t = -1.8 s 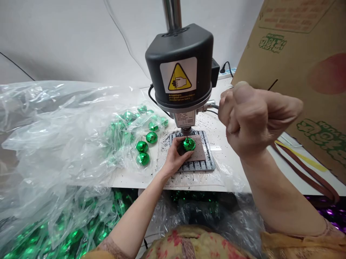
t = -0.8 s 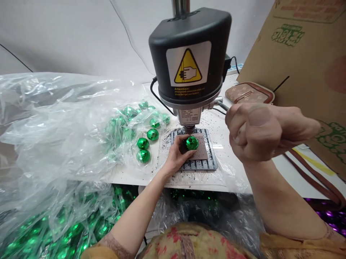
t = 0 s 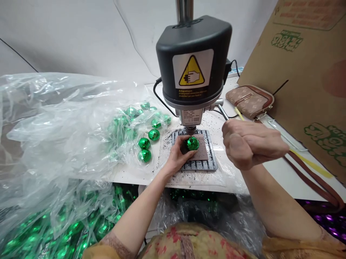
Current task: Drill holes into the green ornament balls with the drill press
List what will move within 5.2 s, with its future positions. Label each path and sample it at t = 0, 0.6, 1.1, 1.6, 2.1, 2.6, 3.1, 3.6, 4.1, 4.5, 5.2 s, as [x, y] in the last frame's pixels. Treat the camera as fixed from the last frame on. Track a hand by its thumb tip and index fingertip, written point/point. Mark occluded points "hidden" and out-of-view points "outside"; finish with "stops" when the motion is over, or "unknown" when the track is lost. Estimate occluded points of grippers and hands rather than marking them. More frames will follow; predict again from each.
shiny green ornament ball: [192, 144] [205, 197] hidden hidden hidden hidden hidden hidden hidden hidden hidden
shiny green ornament ball: [154, 135] [154, 135] [154, 135] [172, 138] [192, 142] [199, 143] [197, 142] [195, 142] [195, 142] [194, 143] [207, 203]
metal drill press feed lever: [223, 113] [228, 107] [223, 104] [227, 102] [233, 101] [241, 98] [230, 103] [226, 105] [226, 108] [225, 111] [233, 106]
left hand: [197, 151]/[190, 138] [206, 202]/[207, 192] [165, 148]/[168, 139] [172, 137]/[166, 130] [188, 144]/[182, 134] [197, 149]/[190, 137] [197, 149]/[190, 137] [197, 149]/[190, 137] [197, 149]/[190, 137] [197, 149]/[190, 137] [206, 213]/[216, 209]

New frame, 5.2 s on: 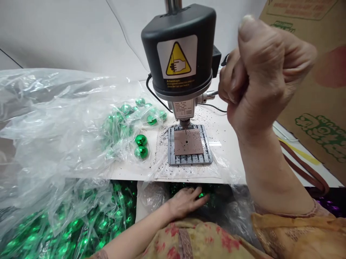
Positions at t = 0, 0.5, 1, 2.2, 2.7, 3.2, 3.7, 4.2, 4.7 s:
shiny green ornament ball: [142, 152] [136, 152] [155, 142] [187, 134] [191, 136] stops
metal drill press feed lever: [215, 94] [210, 92] [213, 91] [226, 83] [225, 81] [220, 89] [218, 91] [219, 96] [219, 98]
left hand: [202, 205]/[212, 201] [146, 152]/[150, 147] [154, 142]/[151, 134] [188, 143]/[181, 130] [191, 143]/[184, 131] stops

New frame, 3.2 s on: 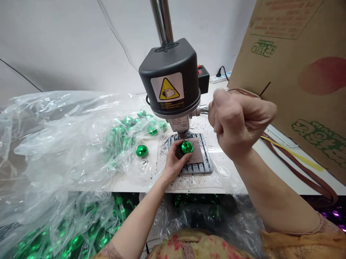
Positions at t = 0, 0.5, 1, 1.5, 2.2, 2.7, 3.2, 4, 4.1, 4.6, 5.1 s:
shiny green ornament ball: [142, 151] [142, 151] [142, 151] [142, 151] [142, 151] [142, 150] [169, 147] [183, 148] [183, 148] [187, 147] [187, 148]
left hand: [191, 153]/[185, 141] [192, 152]/[184, 141] [191, 152]/[183, 143] [191, 153]/[183, 142] [204, 218]/[209, 213] [144, 153]/[145, 144] [170, 148]/[168, 140] [186, 151]/[182, 140] [186, 151]/[179, 140] [192, 152]/[184, 141] [192, 152]/[185, 141]
right hand: [213, 94]/[223, 133] [214, 110]/[223, 141] [207, 125]/[228, 146] [209, 129]/[228, 151] [215, 66]/[220, 114] [214, 70]/[219, 118] [217, 69]/[219, 117] [215, 69]/[221, 117] [219, 66]/[221, 116] [220, 62]/[221, 111] [216, 102]/[223, 136]

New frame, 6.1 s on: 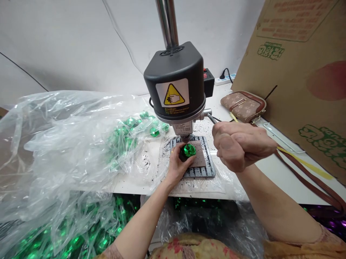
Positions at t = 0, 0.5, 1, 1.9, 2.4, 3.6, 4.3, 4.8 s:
shiny green ornament ball: [189, 151] [189, 153] [206, 215] hidden hidden hidden hidden hidden
shiny green ornament ball: [155, 132] [155, 132] [155, 132] [154, 131] [161, 142] [190, 150] stops
left hand: [194, 155]/[187, 144] [194, 156]/[187, 144] [209, 211]/[204, 194] [157, 136]/[158, 129] [163, 141]/[160, 135] [193, 155]/[187, 143] stops
right hand: [215, 137]/[230, 157] [211, 141]/[231, 162] [219, 78]/[228, 123] [223, 89]/[223, 130] [221, 95]/[225, 133] [226, 72]/[227, 120] [223, 118]/[227, 148] [216, 132]/[229, 155]

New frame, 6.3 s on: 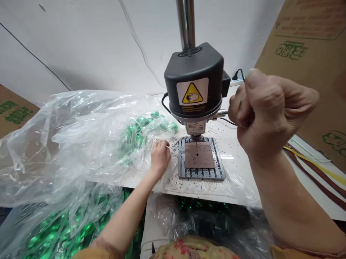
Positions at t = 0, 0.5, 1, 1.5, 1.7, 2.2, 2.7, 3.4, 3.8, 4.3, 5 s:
shiny green ornament ball: [174, 127] [174, 125] [170, 131] [179, 148] [189, 149] [198, 151] stops
metal drill press feed lever: [225, 112] [224, 111] [224, 112] [227, 115] [229, 114] [233, 113] [228, 110] [228, 115] [226, 115] [226, 117] [227, 119]
left hand: [167, 148]/[172, 147] [173, 125]/[174, 124] [174, 134]/[173, 131] [174, 141]/[177, 137] [187, 149]/[184, 140] [199, 154]/[194, 142] [202, 154]/[197, 143] stops
right hand: [244, 78]/[245, 121] [243, 79]/[243, 122] [247, 79]/[242, 123] [245, 86]/[241, 128] [245, 84]/[243, 129] [249, 83]/[242, 127] [232, 38]/[239, 89] [240, 104]/[245, 141] [241, 114]/[242, 145] [235, 125]/[246, 151] [228, 135]/[244, 159]

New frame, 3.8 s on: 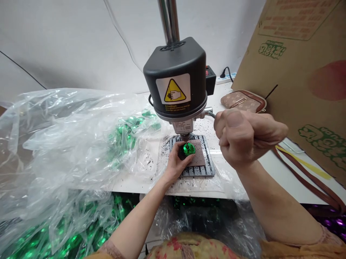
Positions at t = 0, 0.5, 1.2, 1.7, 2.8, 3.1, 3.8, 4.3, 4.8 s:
shiny green ornament ball: [189, 150] [187, 150] [186, 152] [206, 209] hidden hidden hidden hidden hidden
shiny green ornament ball: [156, 125] [156, 125] [156, 125] [156, 125] [156, 125] [157, 127] [160, 134] [163, 141] [183, 147]
metal drill press feed lever: [211, 114] [211, 116] [212, 119] [210, 115] [209, 112] [211, 111] [212, 109] [213, 110] [218, 111]
left hand: [194, 154]/[187, 144] [194, 154]/[187, 143] [194, 154]/[187, 144] [207, 219]/[213, 212] [159, 126]/[159, 123] [157, 129]/[159, 125] unknown
right hand: [224, 114]/[227, 145] [220, 125]/[231, 151] [214, 135]/[230, 158] [226, 71]/[228, 119] [221, 83]/[226, 128] [223, 83]/[224, 128] [223, 88]/[229, 132] [226, 91]/[227, 133] [229, 90]/[227, 133]

